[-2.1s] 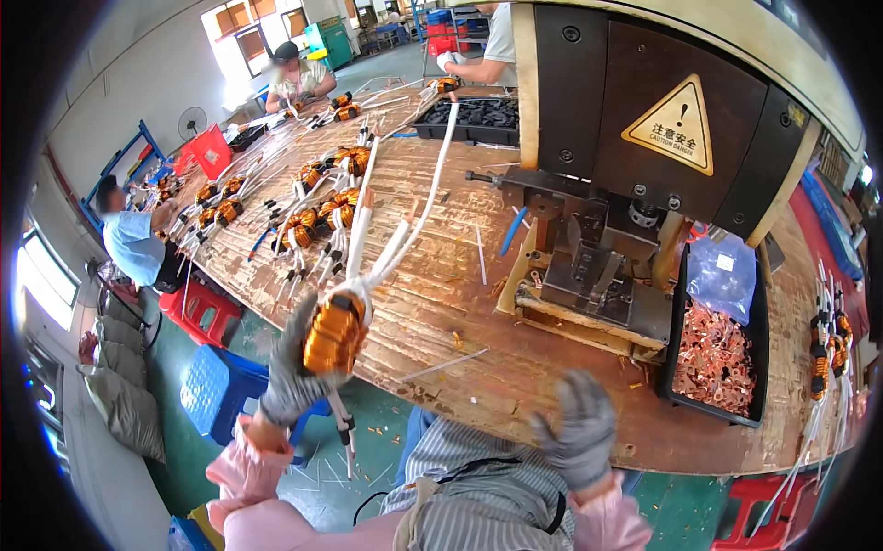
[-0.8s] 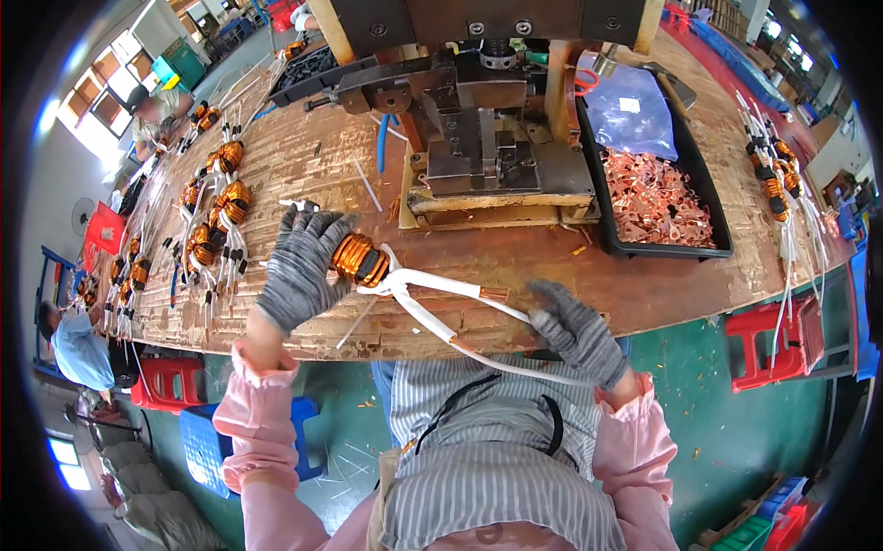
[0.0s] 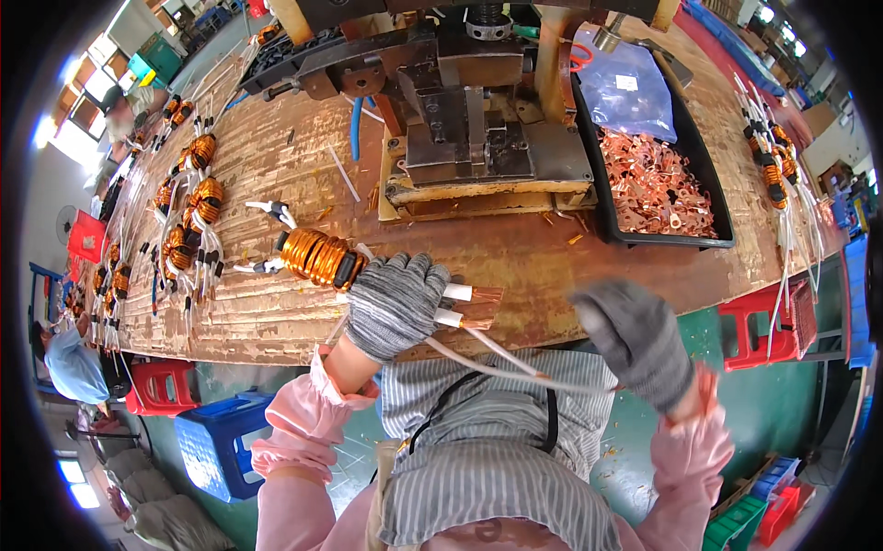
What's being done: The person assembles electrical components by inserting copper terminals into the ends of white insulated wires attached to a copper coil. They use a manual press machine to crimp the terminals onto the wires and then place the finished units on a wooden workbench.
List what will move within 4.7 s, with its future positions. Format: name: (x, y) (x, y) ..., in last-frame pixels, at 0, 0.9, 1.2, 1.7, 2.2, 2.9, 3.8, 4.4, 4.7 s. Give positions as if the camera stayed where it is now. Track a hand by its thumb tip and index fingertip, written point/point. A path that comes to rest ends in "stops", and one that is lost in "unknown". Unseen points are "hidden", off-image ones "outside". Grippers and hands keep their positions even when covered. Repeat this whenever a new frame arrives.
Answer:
copper coil with white wires: (322, 259) (322, 264) (320, 267) (327, 264) (308, 260) (308, 250) (289, 202) (295, 196) (294, 189)
copper ring terminal: hidden hidden hidden hidden hidden hidden (519, 225) (496, 249) (498, 231)
left hand: (448, 306)/(431, 279) (448, 271)/(437, 241) (450, 274)/(434, 246) (462, 286)/(450, 262) (376, 391)/(378, 367) (292, 316)/(313, 242) (268, 260)/(293, 203) (272, 252)/(296, 197) (277, 244)/(307, 186)
right hand: (575, 321)/(569, 294) (475, 323)/(478, 285) (477, 313)/(481, 292) (525, 266)/(523, 243) (323, 293)/(319, 232) (621, 151)/(625, 141) (537, 229)/(528, 211) (521, 254)/(509, 233) (526, 235)/(512, 212)

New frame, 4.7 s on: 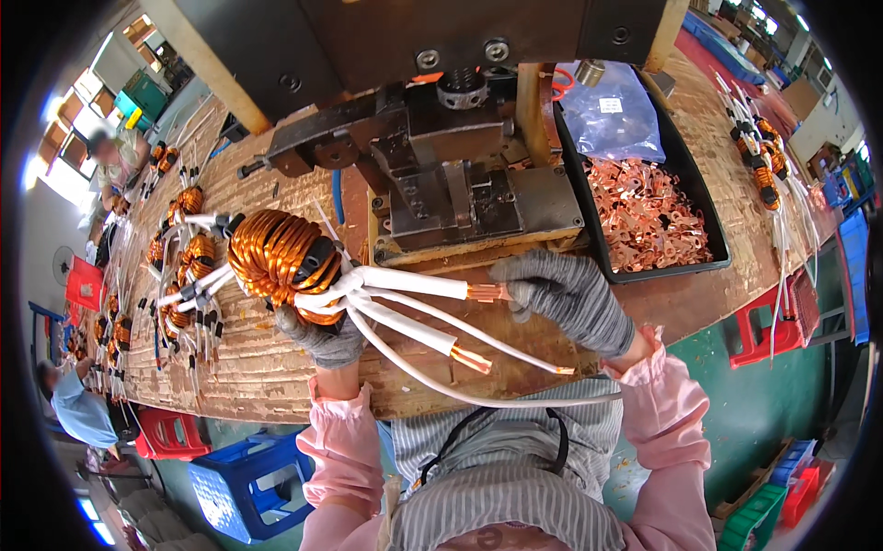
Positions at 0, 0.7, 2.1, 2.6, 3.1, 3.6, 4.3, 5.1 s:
copper coil with white wires: (283, 258) (270, 234) (260, 251) (276, 290) (309, 289) hidden hidden (274, 239)
copper ring terminal: (490, 292) (472, 214) (455, 246) hidden hidden hidden hidden (448, 309)
copper ring terminal: hidden hidden hidden hidden hidden hidden (483, 276) (484, 245)
left hand: (273, 315)/(295, 252) (261, 283)/(280, 235) (252, 300)/(271, 254) unknown
right hand: (518, 293)/(503, 271) (495, 206)/(485, 197) (470, 322)/(462, 285) (446, 348)/(426, 315) (486, 304)/(499, 288) (631, 194)/(638, 179) (519, 263)/(509, 244) (514, 239)/(496, 228)

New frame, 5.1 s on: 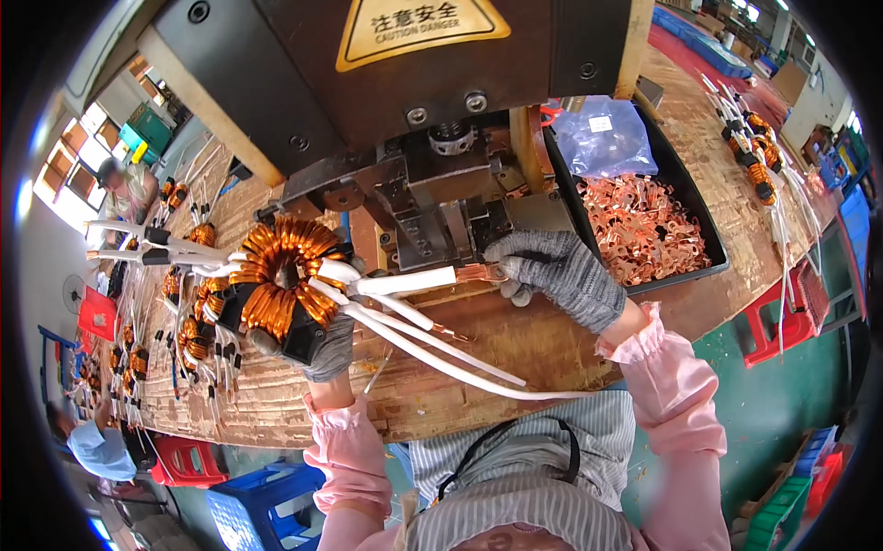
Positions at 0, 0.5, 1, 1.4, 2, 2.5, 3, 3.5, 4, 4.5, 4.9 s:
copper coil with white wires: (288, 277) (289, 269) (285, 269) (287, 267) (289, 269) (252, 317) (253, 410) (261, 359) (270, 354) (361, 391) (751, 258)
copper ring terminal: (457, 335) (452, 322) (448, 316) (450, 315) hidden hidden hidden (523, 391) (513, 389) hidden hidden
copper ring terminal: (484, 273) (470, 247) (469, 235) (463, 238) (466, 235) (463, 295) (528, 330) (587, 362) (562, 350) hidden hidden
left hand: (247, 348)/(272, 262) (249, 319)/(270, 259) (243, 315)/(276, 245) (245, 316)/(280, 246) (250, 313)/(283, 244) (241, 371)/(268, 295) (313, 400)/(360, 336) (291, 388)/(323, 316) (305, 379)/(329, 322) (387, 383)/(405, 342) (697, 415)/(696, 272)
right hand: (512, 266)/(494, 256) (490, 237)/(483, 233) (484, 224)/(476, 217) (490, 216)/(490, 213) (576, 209)/(568, 206) (515, 337)/(515, 274) (620, 544)/(604, 442) (790, 324)/(722, 283) (751, 257)/(683, 245) (524, 472)/(501, 407) (725, 349)/(706, 352)

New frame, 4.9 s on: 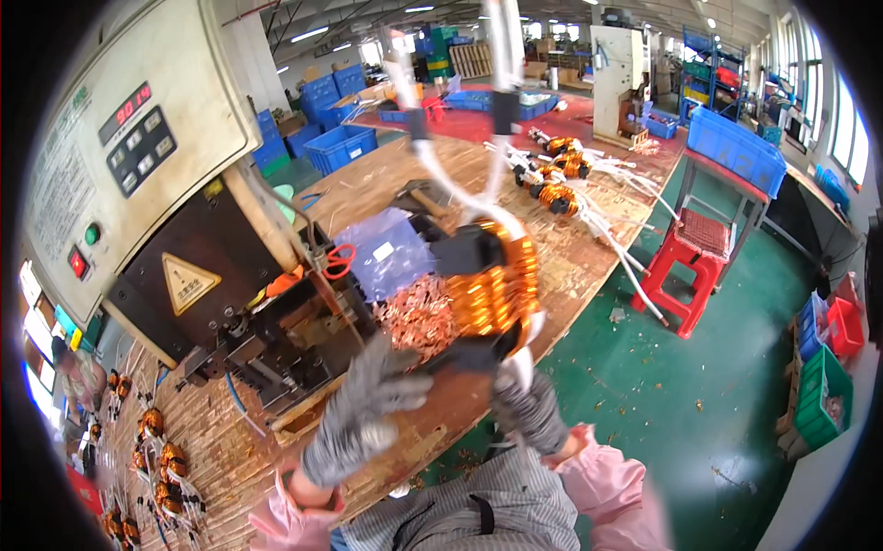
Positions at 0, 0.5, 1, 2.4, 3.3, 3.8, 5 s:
copper coil with white wires: (486, 292) (568, 135) (533, 163) hidden hidden hidden hidden
copper coil with white wires: (172, 461) (172, 461) hidden (176, 457) (197, 482) (190, 479) (190, 479)
copper coil with white wires: (152, 422) (152, 422) (152, 422) (152, 422) (152, 422) (162, 433) (229, 420)
left hand: (392, 439)/(387, 343) (405, 504)/(394, 473) (403, 500)/(388, 478) (222, 510)/(210, 493) (242, 494)/(216, 471) (166, 451)/(166, 455) (205, 481)/(206, 476)
right hand: (499, 375)/(494, 385) (566, 173)/(571, 181) (548, 197)/(553, 196) (476, 400)/(472, 396) (478, 397)/(480, 388) (480, 398)/(482, 389) (485, 394)/(488, 386)

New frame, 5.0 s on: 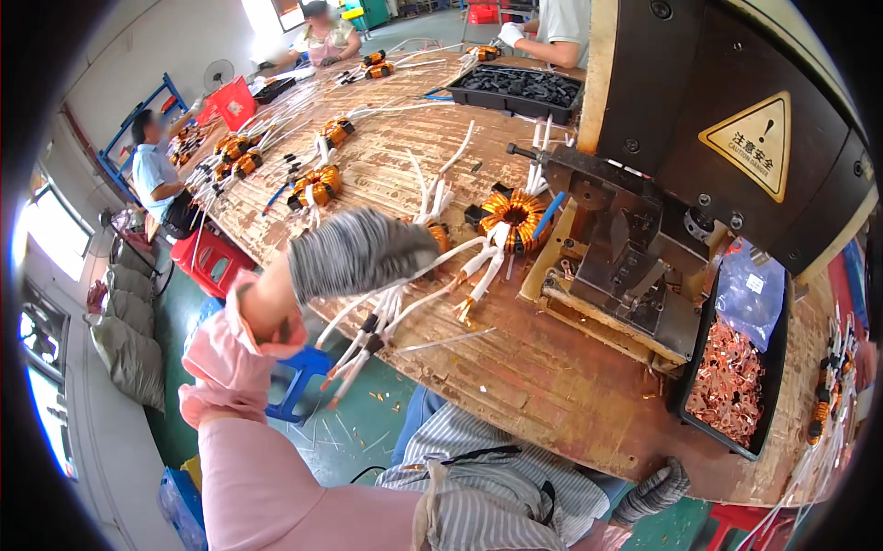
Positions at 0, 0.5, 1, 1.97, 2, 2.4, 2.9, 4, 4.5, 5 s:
copper coil with white wires: (430, 240) (425, 243) (420, 236) (344, 212) stops
copper coil with white wires: (509, 219) (509, 219) (509, 219) (506, 237) (501, 244) (469, 294) (472, 294) (477, 286) (454, 344) (484, 318)
left hand: (432, 256)/(432, 245) (423, 262)/(448, 240) (412, 267)/(434, 253) (418, 294)/(416, 282) (413, 306)/(410, 294) (398, 430)/(399, 403) (404, 440)/(408, 414) (487, 442)/(524, 434) (400, 378)/(470, 332) (423, 346)/(475, 294)
right hand: (667, 468)/(672, 464) (666, 465)/(671, 460) (670, 467)/(673, 463) (668, 463)/(672, 458) (668, 463)/(673, 458) (529, 408)/(538, 393) (469, 348)/(467, 355) (488, 346)/(489, 339) (502, 494)/(505, 442) (611, 446)/(607, 433)

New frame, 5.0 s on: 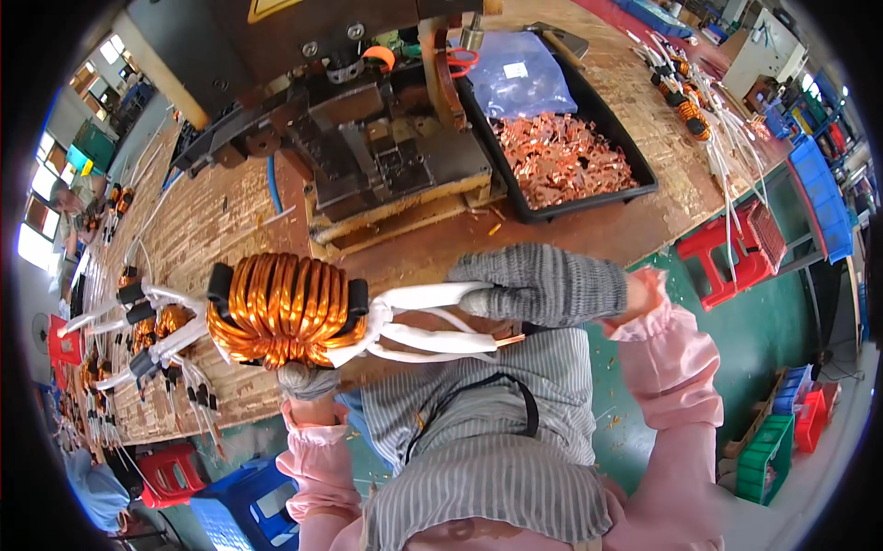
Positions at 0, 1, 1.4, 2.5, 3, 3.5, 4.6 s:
copper coil with white wires: (287, 310) (247, 266) (225, 265) (223, 261) (225, 257) (232, 250) (228, 248)
copper ring terminal: hidden hidden hidden (412, 215) (398, 232) (399, 237) (387, 184)
left hand: (274, 374)/(276, 299) (245, 323)/(265, 260) (220, 325)/(237, 258) (219, 313)/(223, 254) (219, 310)/(229, 251) (226, 298)/(236, 245) (227, 296)/(232, 246)
right hand: (470, 304)/(465, 295) (520, 157)/(512, 143) (521, 154)/(526, 147) (437, 217)/(428, 198) (423, 231)/(414, 211) (418, 246)/(406, 219) (409, 176)/(400, 169)

